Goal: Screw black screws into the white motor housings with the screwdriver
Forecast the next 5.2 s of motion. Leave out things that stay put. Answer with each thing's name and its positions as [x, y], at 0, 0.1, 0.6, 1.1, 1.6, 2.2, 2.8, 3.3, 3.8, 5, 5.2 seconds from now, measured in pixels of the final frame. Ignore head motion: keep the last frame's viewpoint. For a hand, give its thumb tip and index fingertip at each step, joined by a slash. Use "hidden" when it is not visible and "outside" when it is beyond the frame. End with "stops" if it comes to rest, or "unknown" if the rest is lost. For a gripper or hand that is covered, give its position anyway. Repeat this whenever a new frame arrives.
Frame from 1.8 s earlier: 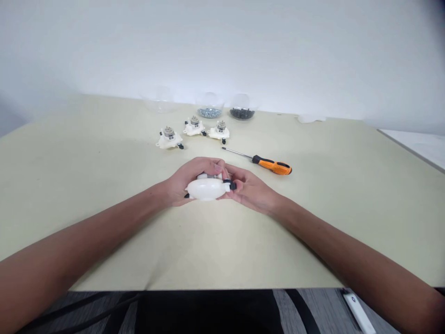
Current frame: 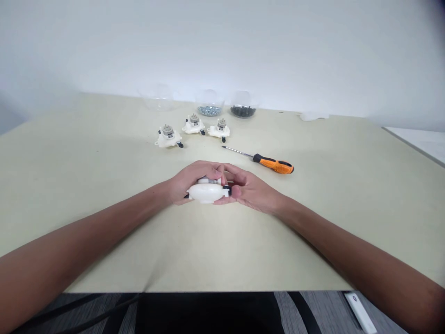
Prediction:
white motor housing: [207, 191] [209, 192] [210, 191] [211, 190] [208, 179] [207, 176] [208, 176] stops
orange and black screwdriver: [268, 163] [268, 163] [268, 163] [268, 163] [268, 163] [295, 116] [240, 106] [229, 111] [249, 113] [258, 120] [255, 119]
right hand: [234, 192]/[223, 183] [236, 193]/[224, 184] [238, 190]/[228, 183] [233, 184]/[227, 181] [247, 163]/[242, 147] [308, 109]/[323, 79] [239, 33]/[257, 59] [222, 51]/[235, 74] [266, 78]/[266, 75] [269, 123]/[268, 109] [269, 120]/[270, 105]

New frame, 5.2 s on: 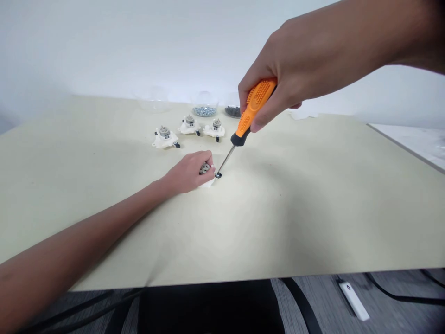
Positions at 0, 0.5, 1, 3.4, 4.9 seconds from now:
orange and black screwdriver: [247, 120] [256, 121] [254, 126] [253, 131] [261, 129]
right hand: [261, 120]/[261, 106] [250, 124]/[266, 113] [254, 141]/[255, 127] [254, 146]/[251, 137] [256, 135]/[261, 128]

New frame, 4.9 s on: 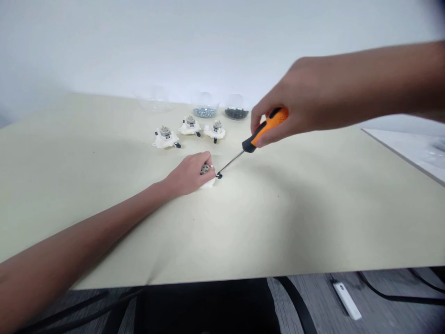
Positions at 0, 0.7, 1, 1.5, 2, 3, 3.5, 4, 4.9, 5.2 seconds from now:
white motor housing: [209, 176] [203, 167] [204, 168] [207, 171] [208, 171] [205, 167] [208, 170] [210, 171] stops
orange and black screwdriver: [261, 133] [266, 166] [273, 169] stops
left hand: [214, 169]/[209, 171] [207, 154]/[203, 161] [206, 155]/[204, 162] [209, 158]/[207, 164] [207, 157]/[206, 165] [205, 156]/[203, 161] [210, 163]/[209, 166] unknown
right hand: [256, 138]/[261, 132] [251, 164]/[252, 156] [218, 162]/[220, 167] [223, 160]/[223, 165] [220, 169]/[223, 166] [197, 218]/[197, 223] [191, 207]/[184, 212] [194, 155]/[178, 139] [229, 172]/[224, 166] [229, 169]/[226, 160]

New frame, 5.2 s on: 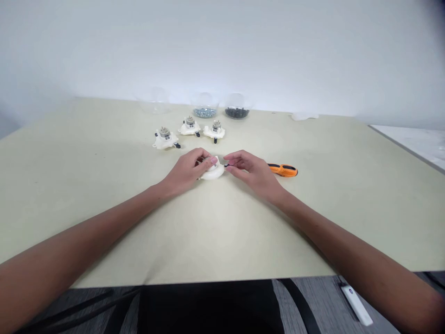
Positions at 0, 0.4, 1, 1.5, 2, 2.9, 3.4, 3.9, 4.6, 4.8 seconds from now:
white motor housing: [212, 170] [213, 172] [214, 175] [218, 175] [218, 176] [216, 180] [215, 183] [215, 184] [217, 193] [217, 192]
left hand: [217, 157]/[211, 166] [214, 155]/[210, 167] [215, 155]/[215, 169] [214, 156]/[217, 168] [215, 158]/[215, 169] [212, 158]/[214, 170] [218, 162]/[217, 175] [217, 164]/[217, 178] [219, 177]/[218, 184] [219, 173]/[217, 181]
right hand: [228, 168]/[225, 160] [231, 164]/[226, 163] [232, 163]/[214, 158] [235, 160]/[215, 157] [237, 155]/[215, 156] [237, 163]/[219, 160] [239, 171]/[217, 167] [240, 170]/[215, 168] [224, 192]/[219, 178] [235, 189]/[222, 173]

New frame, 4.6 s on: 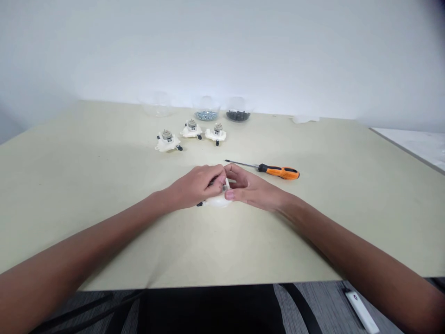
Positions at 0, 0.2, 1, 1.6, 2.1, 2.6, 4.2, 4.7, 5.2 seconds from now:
white motor housing: [219, 196] [219, 195] [214, 179] stops
orange and black screwdriver: [274, 171] [274, 171] [274, 171] [274, 171] [273, 172] [335, 116] hidden [266, 135] [264, 136]
left hand: [221, 180]/[221, 187] [221, 176]/[220, 184] [210, 163]/[209, 170] [214, 170]/[210, 173] [223, 180]/[216, 173] stops
right hand: [227, 195]/[222, 181] [237, 193]/[224, 176] [230, 177]/[229, 171] [227, 180]/[236, 178] [258, 178]/[255, 163] [332, 97]/[343, 71] unknown

